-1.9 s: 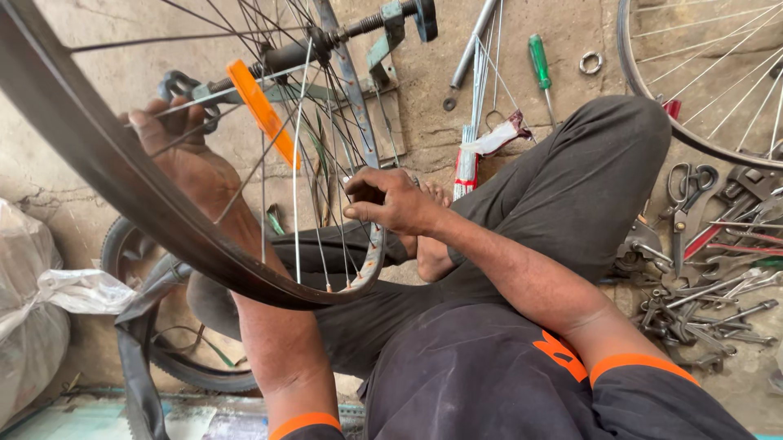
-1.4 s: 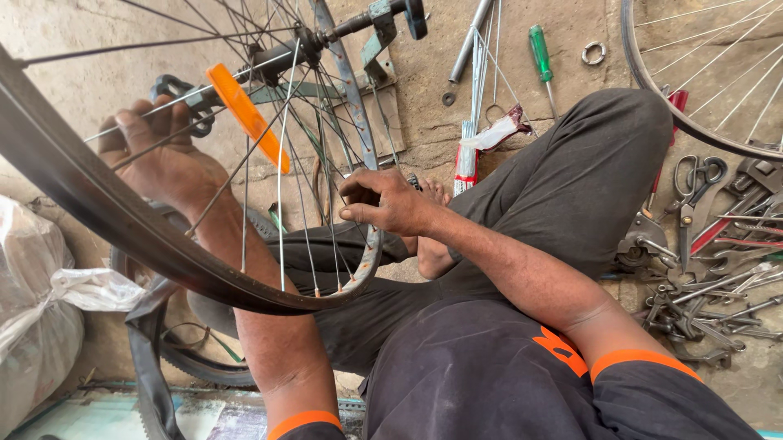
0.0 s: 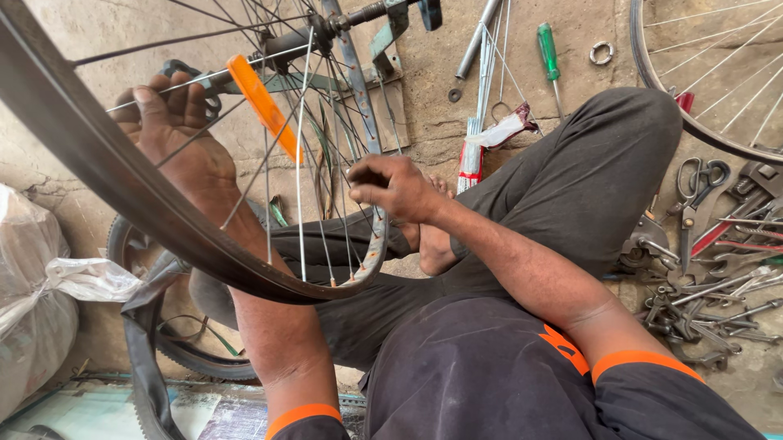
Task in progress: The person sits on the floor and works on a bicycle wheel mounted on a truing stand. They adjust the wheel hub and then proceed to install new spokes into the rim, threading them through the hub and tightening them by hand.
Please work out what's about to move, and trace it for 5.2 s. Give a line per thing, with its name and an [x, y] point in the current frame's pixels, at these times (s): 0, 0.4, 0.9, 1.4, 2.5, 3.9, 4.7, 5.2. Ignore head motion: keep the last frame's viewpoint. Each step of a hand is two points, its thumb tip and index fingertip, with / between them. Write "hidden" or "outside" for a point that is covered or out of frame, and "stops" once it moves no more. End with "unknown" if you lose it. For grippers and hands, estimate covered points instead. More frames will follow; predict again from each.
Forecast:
bicycle wheel with orange reflector: [232, 112] [228, 114] [228, 114] [255, 121] [266, 145] [291, 123] [328, 145] [322, 153]
new silver spoke: [208, 76] [248, 56] [265, 46] [299, 44] hidden hidden hidden hidden
left hand: [133, 92]/[133, 87] [203, 63]/[197, 65] [196, 74]/[172, 60] [220, 76]/[209, 68] [360, 168]/[337, 154] [347, 158]/[363, 158] [368, 176]/[377, 163] [363, 170]/[371, 157]
right hand: [354, 194]/[352, 181] [352, 35]/[347, 15] [401, 20]/[391, 16] [399, 21]/[399, 28] [499, 119]/[499, 119] [404, 198]/[393, 184] [386, 204]/[378, 193] [391, 178]/[400, 168]

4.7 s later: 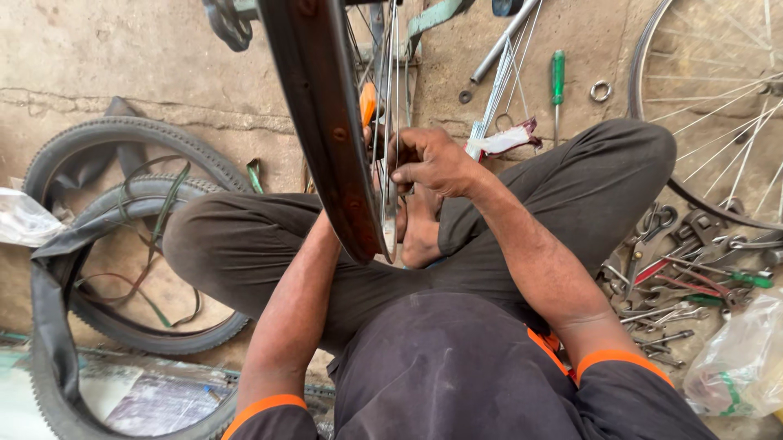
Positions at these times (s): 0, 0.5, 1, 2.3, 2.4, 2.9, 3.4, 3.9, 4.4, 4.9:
bicycle wheel with orange reflector: [343, 104] [335, 110] [325, 105] [327, 101] [327, 100] [332, 110] [297, 98] [299, 93] [314, 68] [343, 96]
red and white packet of spokes: [478, 134] [478, 134] [478, 134] [478, 134] [478, 134] [478, 134] [478, 134] [478, 134] [489, 129] [495, 118]
small white and maroon plastic pouch: [508, 139] [508, 139] [508, 139] [508, 139] [508, 139] [508, 139] [508, 139] [516, 107] [522, 85] [538, 67]
left hand: [373, 147]/[382, 137] [375, 137]/[382, 128] [402, 127]/[379, 111] [402, 119]/[392, 109] [402, 119]/[391, 107] [397, 123]/[385, 112] [370, 130]/[388, 143] [365, 136]/[380, 126] [388, 124]/[395, 128] [392, 127]/[395, 141]
right hand: [394, 176]/[389, 164] [399, 153]/[412, 144] [392, 165]/[388, 152] [395, 172]/[384, 161] [394, 169]/[393, 163] [409, 156]/[401, 144] [428, 139]/[431, 125] [505, 89]/[504, 83] [461, 140]/[476, 134] [489, 101]/[473, 96]

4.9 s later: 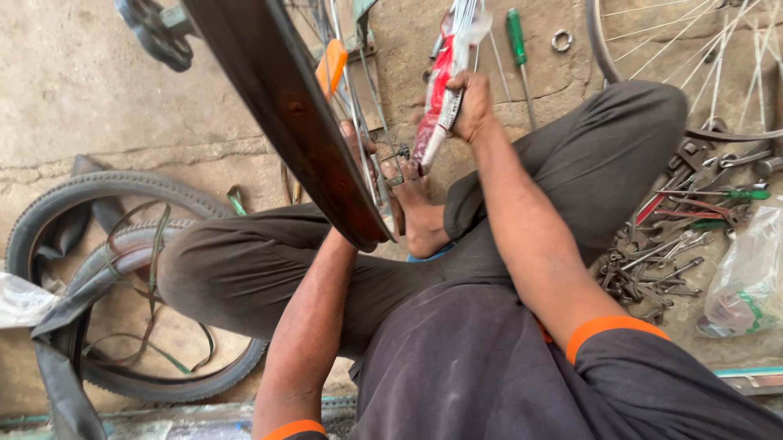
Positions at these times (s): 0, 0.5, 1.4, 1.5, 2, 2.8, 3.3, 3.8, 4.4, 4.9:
bicycle wheel with orange reflector: [300, 104] [282, 87] [247, 95] [244, 94] [233, 90] [213, 117] [211, 124] [208, 95] [203, 92] [195, 104]
red and white packet of spokes: [443, 88] [442, 83] [444, 97] [447, 83] [450, 73] [448, 107] [448, 107] [436, 89] stops
small white and maroon plastic pouch: [475, 27] [478, 26] [481, 20] [488, 18] [492, 4] [495, 16] [501, 25] [493, 24] [484, 23] [484, 23]
left hand: [355, 124]/[362, 137] [348, 134]/[343, 115] [350, 130]/[363, 131] [348, 123]/[365, 134] [355, 137]/[364, 127] [345, 129]/[359, 127] [343, 123]/[355, 122] stops
right hand: [448, 76]/[432, 75] [430, 95]/[428, 88] [426, 107]/[427, 108] [432, 90]/[431, 95] [435, 88]/[437, 84] [476, 39]/[475, 28] [465, 68]/[508, 57] [430, 109]/[430, 109] [419, 108]/[419, 105] [458, 43]/[456, 31]

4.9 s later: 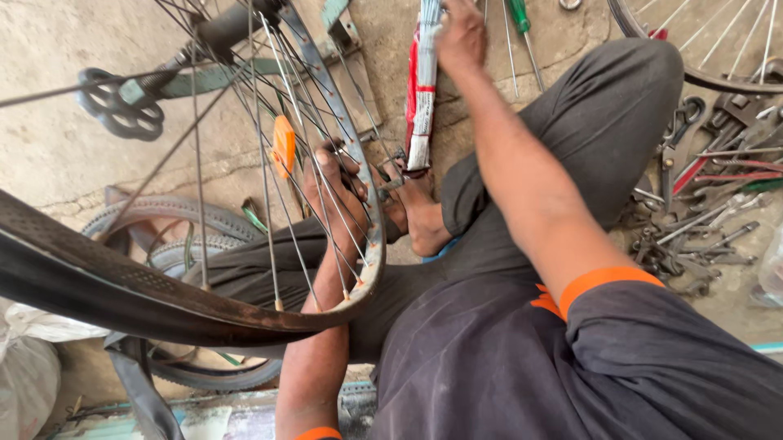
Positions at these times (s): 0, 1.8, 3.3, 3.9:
red and white packet of spokes: [422, 88] [422, 88] [432, 102] [461, 71]
small white and maroon plastic pouch: [460, 23] [460, 23] [467, 5] [479, 8]
left hand: [320, 157]/[339, 148] [467, 123]/[466, 108] [434, 140]/[428, 133] [455, 132]/[452, 127]
right hand: [454, 26]/[450, 13] [490, 8]/[486, 5] [462, 56]/[456, 42] [468, 50]/[467, 47]

